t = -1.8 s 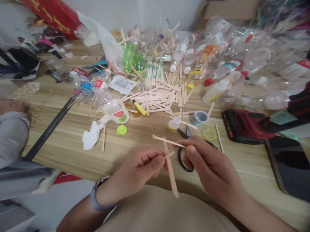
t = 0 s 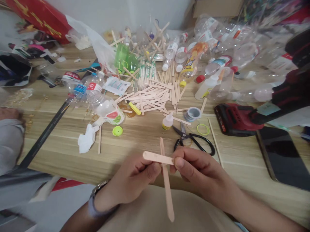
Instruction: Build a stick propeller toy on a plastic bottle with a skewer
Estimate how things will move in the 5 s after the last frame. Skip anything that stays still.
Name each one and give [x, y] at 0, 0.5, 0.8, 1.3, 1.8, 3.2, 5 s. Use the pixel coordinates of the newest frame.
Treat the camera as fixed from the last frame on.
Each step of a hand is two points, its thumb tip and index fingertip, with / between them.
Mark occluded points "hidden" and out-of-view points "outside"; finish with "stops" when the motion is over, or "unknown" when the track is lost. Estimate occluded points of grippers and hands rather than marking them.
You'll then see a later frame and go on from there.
wooden skewer with stick propeller: [166, 174] [166, 174] [164, 182] [169, 174] [170, 174] [161, 153] hidden
flat wooden craft stick: [158, 158] [159, 158] [158, 168] [162, 156] [164, 155] [152, 156] hidden
left hand: [163, 163]/[167, 179] [154, 166]/[163, 176] [166, 169]/[162, 189] [165, 162]/[168, 179] [169, 162]/[176, 180] [152, 148]/[148, 152] unknown
right hand: [173, 160]/[173, 177] [174, 159]/[176, 181] [172, 165]/[180, 185] [173, 157]/[177, 176] [174, 157]/[179, 176] [166, 146]/[167, 153] unknown

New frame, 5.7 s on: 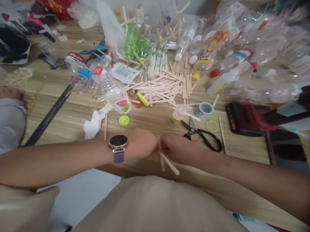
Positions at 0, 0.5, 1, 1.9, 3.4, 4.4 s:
wooden skewer with stick propeller: [161, 153] [160, 148] [166, 122] [180, 149] [181, 151] [160, 124]
flat wooden craft stick: [165, 166] [158, 170] [163, 162] [177, 141] [181, 143] hidden
left hand: [157, 148]/[150, 151] [157, 144]/[147, 154] [159, 120]/[160, 129] [170, 146]/[171, 156] [173, 150]/[175, 160] [164, 106]/[169, 112]

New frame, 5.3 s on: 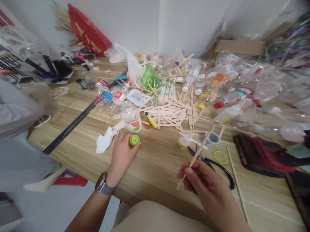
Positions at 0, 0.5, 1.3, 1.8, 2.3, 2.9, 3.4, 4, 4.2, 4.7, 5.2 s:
wooden skewer with stick propeller: [196, 157] [229, 150] [199, 148] [189, 144] [184, 146] [167, 139] [170, 134] [168, 134] [171, 134] [179, 137] [182, 144]
lime green bottle cap: [135, 140] [164, 156] [175, 167] [174, 162] [187, 142] [160, 156] [165, 148] [164, 150] [166, 149] [174, 150] [182, 132]
small glue bottle with yellow label: [184, 142] [184, 142] [184, 142] [184, 142] [184, 142] [184, 142] [185, 138] [211, 118] stops
left hand: [139, 142]/[135, 138] [161, 149]/[166, 150] [173, 170]/[179, 160] [167, 156]/[174, 166] [168, 164]/[166, 182] [160, 157]/[154, 170] [165, 153]/[170, 158] [170, 155]/[169, 158] [169, 151]/[171, 158] [180, 150]/[172, 163] [182, 160]/[173, 172]
right hand: [183, 166]/[180, 172] [205, 157]/[199, 161] [180, 159]/[177, 162] [169, 167]/[165, 152] [181, 146]/[179, 133] [187, 143]/[191, 131] [186, 136]/[185, 133] [210, 117]/[212, 115] [211, 121]/[215, 116] [175, 155]/[169, 163] [184, 133]/[180, 134]

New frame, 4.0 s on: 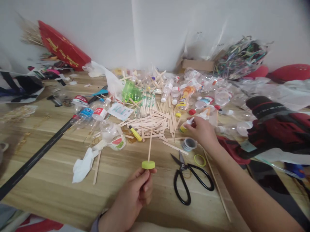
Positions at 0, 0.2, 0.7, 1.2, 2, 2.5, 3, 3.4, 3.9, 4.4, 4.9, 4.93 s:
wooden skewer with stick propeller: [150, 148] [152, 148] [160, 150] [163, 157] stops
lime green bottle cap: [148, 165] [150, 164] [157, 164] [163, 143] [165, 137] [168, 133] [165, 133] stops
clear bottle with fruit label: [114, 136] [114, 136] [114, 136] [114, 136] [114, 136] [114, 136] [115, 133] [146, 141] [151, 131] stops
left hand: [153, 170]/[155, 173] [153, 166]/[156, 172] [162, 163]/[157, 177] [165, 173]/[159, 187] [166, 172]/[164, 182] [140, 164]/[134, 155] [126, 138]/[104, 126] [154, 150]/[141, 132] [156, 145]/[143, 125] [156, 163]/[157, 160] [166, 171]/[168, 169] [166, 172]/[168, 169]
right hand: [185, 124]/[187, 123] [187, 128]/[189, 123] [157, 170]/[154, 179] [163, 145]/[161, 146] [163, 140]/[162, 141] [163, 139]/[164, 137] [170, 149]/[169, 145] [175, 156]/[173, 153] [195, 169]/[192, 172] [199, 160]/[199, 164] [193, 152]/[191, 145] [192, 151]/[190, 146]

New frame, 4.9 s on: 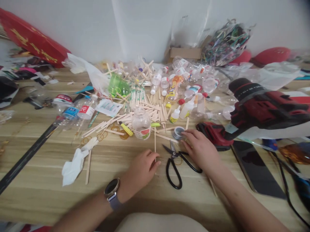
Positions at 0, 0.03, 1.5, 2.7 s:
spool of thin line: [178, 133] [178, 133] [236, 131] [212, 162]
left hand: [158, 161]/[160, 159] [158, 161]/[160, 159] [181, 195]/[185, 199] [169, 202]/[163, 204]
right hand: [182, 139]/[181, 134] [182, 138]/[180, 134] [236, 148]/[239, 138] [170, 171]/[165, 172]

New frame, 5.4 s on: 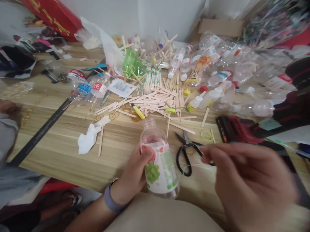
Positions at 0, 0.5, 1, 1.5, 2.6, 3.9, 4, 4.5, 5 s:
clear bottle with fruit label: [158, 161] [157, 172] [156, 172] [149, 115] [153, 117] stops
left hand: [152, 146]/[162, 138] [141, 151]/[167, 144] [142, 147]/[169, 145] [159, 126]/[143, 107] [175, 143]/[172, 151] [172, 146]/[171, 154] [171, 146]/[171, 154] [172, 144]/[172, 151] [175, 151]/[173, 159]

